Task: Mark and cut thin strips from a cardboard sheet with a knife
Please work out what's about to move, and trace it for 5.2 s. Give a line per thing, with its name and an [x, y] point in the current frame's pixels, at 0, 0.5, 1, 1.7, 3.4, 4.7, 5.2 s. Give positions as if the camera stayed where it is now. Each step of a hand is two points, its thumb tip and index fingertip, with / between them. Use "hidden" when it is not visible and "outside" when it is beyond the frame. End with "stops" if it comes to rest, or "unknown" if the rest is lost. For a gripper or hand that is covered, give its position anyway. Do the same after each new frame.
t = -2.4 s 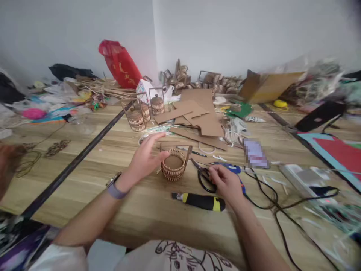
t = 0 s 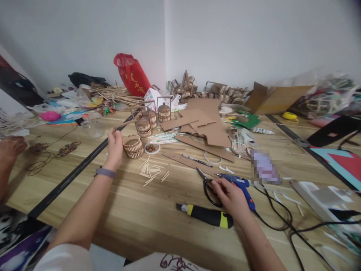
rectangular brown cardboard sheet: [178, 122] [178, 122] [178, 122] [178, 122] [189, 111] [195, 176] [186, 150]
right hand: [211, 181]/[212, 187] [212, 181]/[212, 187] [213, 182]/[210, 186] [216, 178]/[216, 187] [189, 122]/[183, 114] [226, 172]/[234, 157] [214, 183]/[209, 174]

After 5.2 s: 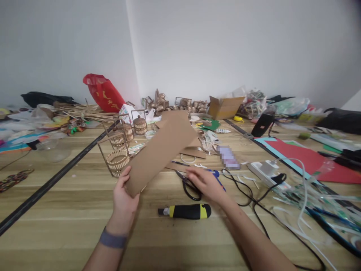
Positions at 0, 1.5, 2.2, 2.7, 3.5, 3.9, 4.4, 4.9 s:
rectangular brown cardboard sheet: [161, 153] hidden [179, 220] [184, 213] [181, 208] stops
long cardboard strip with white underside: [165, 161] [165, 161] [165, 161] [165, 161] [165, 161] [163, 161] [163, 156] [159, 146]
black and yellow utility knife: [186, 212] [191, 184] [191, 184] [191, 184] [194, 186] stops
black scissors: [190, 186] [187, 169] stops
right hand: [189, 177]/[185, 171] [191, 190]/[188, 180] [192, 190]/[189, 180] [192, 189]/[189, 181] [192, 175]/[187, 172] [177, 170]/[179, 165] [172, 159]/[176, 159] [185, 146]/[185, 149]

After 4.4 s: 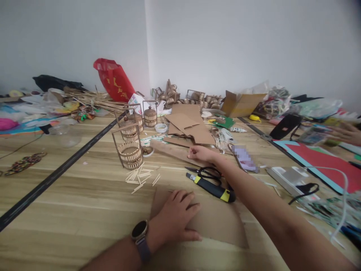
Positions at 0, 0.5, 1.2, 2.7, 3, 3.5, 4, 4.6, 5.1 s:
long cardboard strip with white underside: [178, 152] [179, 141] [199, 172] [199, 198] [199, 196] [200, 200] [198, 195] stops
left hand: [203, 244]/[199, 207] [200, 238]/[197, 205] [199, 218]/[194, 197] [184, 223]/[184, 196] [181, 211]/[180, 195] [171, 218]/[177, 199] [173, 210]/[178, 198] [164, 208]/[172, 200] [167, 208]/[173, 198]
right hand: [185, 155]/[188, 155] [205, 144]/[203, 146] [217, 184]/[212, 177] [219, 211]/[212, 196] [221, 212]/[214, 196] [227, 222]/[218, 201] [229, 210]/[220, 194] [231, 205]/[223, 195] [234, 205]/[224, 195]

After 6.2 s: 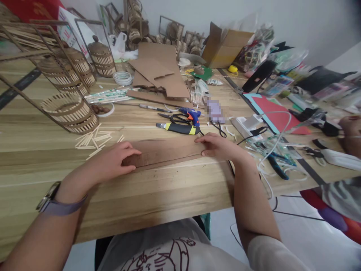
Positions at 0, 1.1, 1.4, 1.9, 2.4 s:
long cardboard strip with white underside: [165, 151] [167, 150] [167, 150] [170, 150] [178, 146]
left hand: [134, 165]/[140, 156] [133, 165]/[140, 157] [133, 165]/[145, 157] [139, 161]/[144, 165] unknown

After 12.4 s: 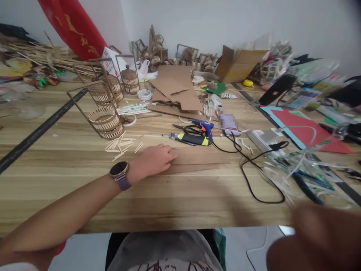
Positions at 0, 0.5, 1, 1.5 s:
long cardboard strip with white underside: [189, 157] [186, 153] [184, 152] [185, 149]
left hand: [168, 162]/[173, 159] [175, 164]/[170, 163] [174, 167]/[170, 162] [173, 165]/[172, 167]

